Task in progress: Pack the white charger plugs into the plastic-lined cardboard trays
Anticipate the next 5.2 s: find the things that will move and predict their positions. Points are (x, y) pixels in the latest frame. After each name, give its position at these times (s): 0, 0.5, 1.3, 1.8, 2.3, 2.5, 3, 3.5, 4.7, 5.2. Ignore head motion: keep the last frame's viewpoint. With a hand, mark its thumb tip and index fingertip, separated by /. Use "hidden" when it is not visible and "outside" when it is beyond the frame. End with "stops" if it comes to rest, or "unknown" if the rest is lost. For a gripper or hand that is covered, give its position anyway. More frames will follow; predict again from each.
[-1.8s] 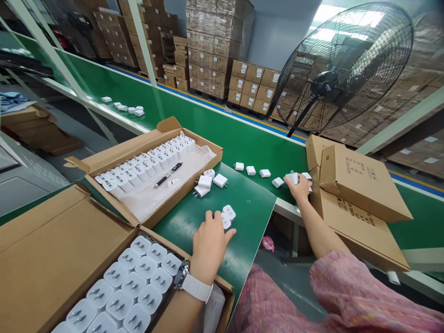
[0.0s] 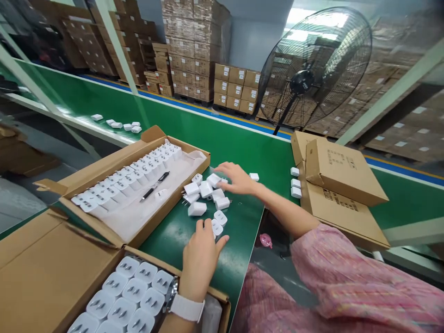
white charger plug: (216, 228) (218, 223) (220, 225) (225, 225) (225, 225) (225, 225) (225, 225) (223, 223) hidden hidden
white charger plug: (295, 172) (295, 172) (295, 172) (295, 172) (291, 161) (277, 190) (242, 213) (237, 216) (220, 255) (232, 240)
white charger plug: hidden hidden (235, 176) (184, 227) (189, 232) (195, 239) (199, 241) hidden hidden hidden
left hand: (223, 235)/(213, 230) (223, 233)/(212, 228) (222, 234)/(212, 228) (224, 229)/(210, 221) (187, 243)/(186, 233) (196, 241)/(190, 243) (205, 249)/(200, 231) (219, 234)/(210, 226) outside (180, 256)/(168, 250)
right hand: (219, 185)/(214, 171) (289, 195)/(281, 183) (236, 187)/(233, 174) (274, 169)/(274, 162) (273, 166)/(270, 167) (250, 193)/(247, 198) (231, 232)/(219, 217) (227, 236)/(219, 218) (230, 246)/(220, 232) (225, 214)/(215, 208)

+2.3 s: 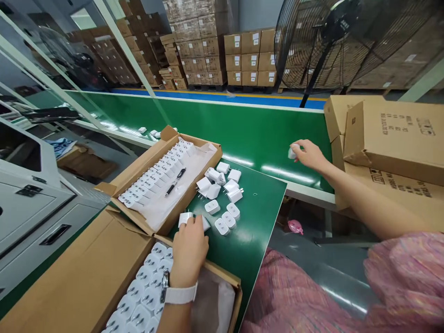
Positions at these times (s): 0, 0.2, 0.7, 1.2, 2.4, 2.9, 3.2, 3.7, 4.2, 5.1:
white charger plug: (293, 153) (263, 193) (241, 211) (235, 216) (223, 246) (226, 243) stops
white charger plug: (185, 219) (185, 219) (185, 219) (185, 219) (185, 219) (185, 219) (196, 221) hidden hidden hidden
white charger plug: (204, 223) (209, 230) (214, 231) hidden hidden hidden hidden hidden hidden hidden
white charger plug: (212, 207) (212, 207) (212, 207) (212, 207) (212, 207) (212, 207) (212, 207) (217, 208) (206, 237) (209, 242)
white charger plug: (235, 195) (235, 195) (235, 195) (235, 195) (235, 195) (231, 199) (245, 210) (233, 226) stops
white charger plug: (231, 186) (231, 186) (231, 186) (231, 186) (231, 186) (232, 190) (250, 210) (240, 218) stops
white charger plug: hidden hidden hidden hidden hidden hidden (232, 191) (230, 189) (249, 204) (249, 214)
left hand: (203, 233)/(202, 224) (210, 232)/(206, 233) (219, 238)/(214, 222) (231, 226)/(223, 218) outside (193, 246)/(185, 241) (199, 225)/(194, 221) (215, 215)/(216, 203) (212, 242)/(202, 241) (212, 250)/(212, 235)
right hand: (292, 148)/(289, 149) (261, 184)/(258, 189) (243, 224)/(230, 209) (238, 227)/(230, 210) (242, 237)/(232, 224) (237, 205)/(227, 201) (247, 219)/(236, 208) (234, 194)/(227, 188) (254, 209)/(244, 199) (247, 227)/(238, 215)

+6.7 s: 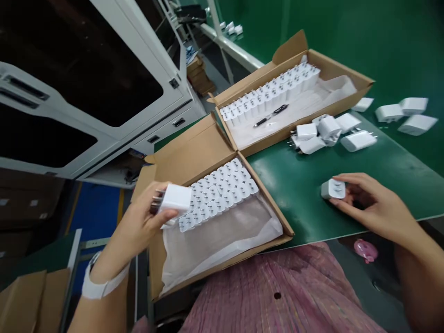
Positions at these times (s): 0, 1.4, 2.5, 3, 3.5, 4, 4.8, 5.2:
white charger plug: (334, 190) (303, 192) (245, 219) (254, 191) (254, 191) (254, 191) hidden hidden
white charger plug: hidden hidden hidden outside outside (308, 169) (301, 165) (300, 175)
white charger plug: hidden hidden hidden outside outside (325, 143) (325, 143) (329, 158)
white charger plug: hidden hidden hidden outside (425, 158) (343, 164) (342, 171) (342, 171)
white charger plug: hidden hidden hidden outside outside outside (420, 133) outside
white charger plug: hidden hidden hidden outside outside outside (409, 129) (431, 135)
left hand: (178, 209)/(178, 192) (201, 252)/(199, 231) (234, 211)/(240, 216) (238, 205)/(234, 217) (315, 208)/(309, 219) (308, 208)/(303, 217) (287, 181)/(325, 169) (292, 177)/(332, 146)
right hand: (331, 200)/(331, 182) (304, 200)/(300, 186) (255, 220)/(246, 220) (339, 157)/(337, 140) outside (324, 163)/(331, 139) (371, 151)/(377, 141) (381, 154)/(388, 139)

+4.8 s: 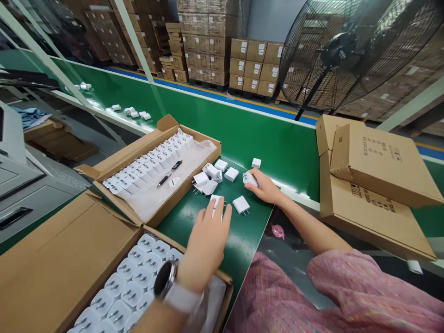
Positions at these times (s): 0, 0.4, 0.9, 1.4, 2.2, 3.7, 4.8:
white charger plug: (218, 213) (221, 221) (221, 231) (214, 232) (211, 219) hidden hidden
white charger plug: (216, 201) (224, 209) hidden hidden hidden hidden hidden
white charger plug: (241, 204) (241, 204) (241, 204) (243, 200) (247, 207) (254, 208) (246, 213)
white charger plug: (250, 179) (257, 180) (238, 209) (243, 208) (243, 208) (251, 205) (238, 215)
white charger plug: (246, 178) (251, 183) (242, 196) (232, 210) (232, 210) (242, 206) (229, 218)
left hand: (213, 235)/(232, 209) (216, 228)/(227, 191) (225, 242)/(227, 198) (211, 238)/(212, 230) (217, 188)/(210, 187) (231, 223)/(225, 206) (187, 314)/(158, 292)
right hand: (246, 186)/(245, 178) (248, 189)/(247, 178) (237, 221)/(225, 206) (246, 210)/(238, 196) (256, 215)/(241, 199) (244, 218)/(239, 204) (242, 225)/(234, 210)

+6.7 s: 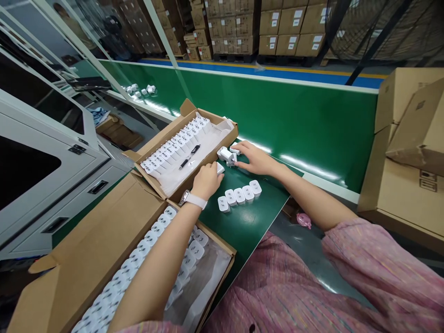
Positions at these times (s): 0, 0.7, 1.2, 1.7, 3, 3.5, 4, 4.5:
white charger plug: (255, 188) (255, 186) (252, 193) (251, 196) (241, 201) (241, 195) hidden hidden
white charger plug: (248, 193) (248, 193) (243, 195) (242, 201) (232, 205) (238, 206) hidden hidden
white charger plug: (239, 196) (239, 196) (234, 197) (170, 195) hidden hidden hidden hidden
white charger plug: (230, 197) (230, 197) (208, 201) (178, 207) hidden hidden hidden hidden
white charger plug: (223, 203) (222, 203) (207, 209) (184, 218) hidden hidden hidden hidden
white charger plug: (219, 168) (217, 209) (205, 217) (186, 230) hidden hidden hidden hidden
white charger plug: (233, 157) (264, 182) (261, 194) (260, 196) (249, 199) (243, 188) outside outside
left hand: (221, 173)/(218, 164) (229, 216)/(224, 192) (240, 206)/(232, 193) (149, 203)/(179, 208) (187, 279)/(170, 245) (246, 187)/(243, 184) outside/(106, 320) outside
right hand: (236, 164)/(229, 150) (257, 186)/(254, 177) (249, 202)/(245, 189) (250, 205)/(246, 191) (259, 188)/(244, 184) (262, 175)/(249, 178) (260, 189)/(250, 188) (256, 193)/(248, 191)

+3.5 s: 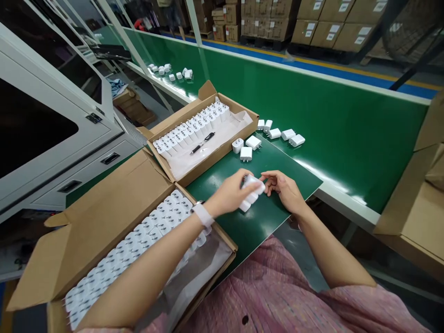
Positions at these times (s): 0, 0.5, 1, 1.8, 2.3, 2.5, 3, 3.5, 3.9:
white charger plug: (255, 185) (99, 307) outside hidden hidden hidden hidden hidden hidden
white charger plug: (246, 154) (246, 154) (246, 154) (245, 173) (237, 177) stops
white charger plug: (253, 142) (253, 142) (253, 142) (253, 142) (253, 142) (246, 143) (237, 169) stops
white charger plug: hidden hidden hidden (278, 142) (278, 142) (278, 142) (298, 146) (305, 144) (241, 164)
left hand: (259, 185)/(255, 182) (105, 314)/(108, 286) outside/(114, 312) (235, 148)/(241, 145) (239, 188)/(232, 169) (243, 181)/(233, 172) (239, 179)/(233, 166) stops
right hand: (277, 176)/(262, 176) (273, 189)/(262, 186) (267, 193)/(258, 189) (241, 174)/(239, 168) (243, 154)/(244, 152) (248, 150)/(247, 140) (289, 149)/(298, 136) (301, 147)/(310, 139) (250, 172)/(248, 160)

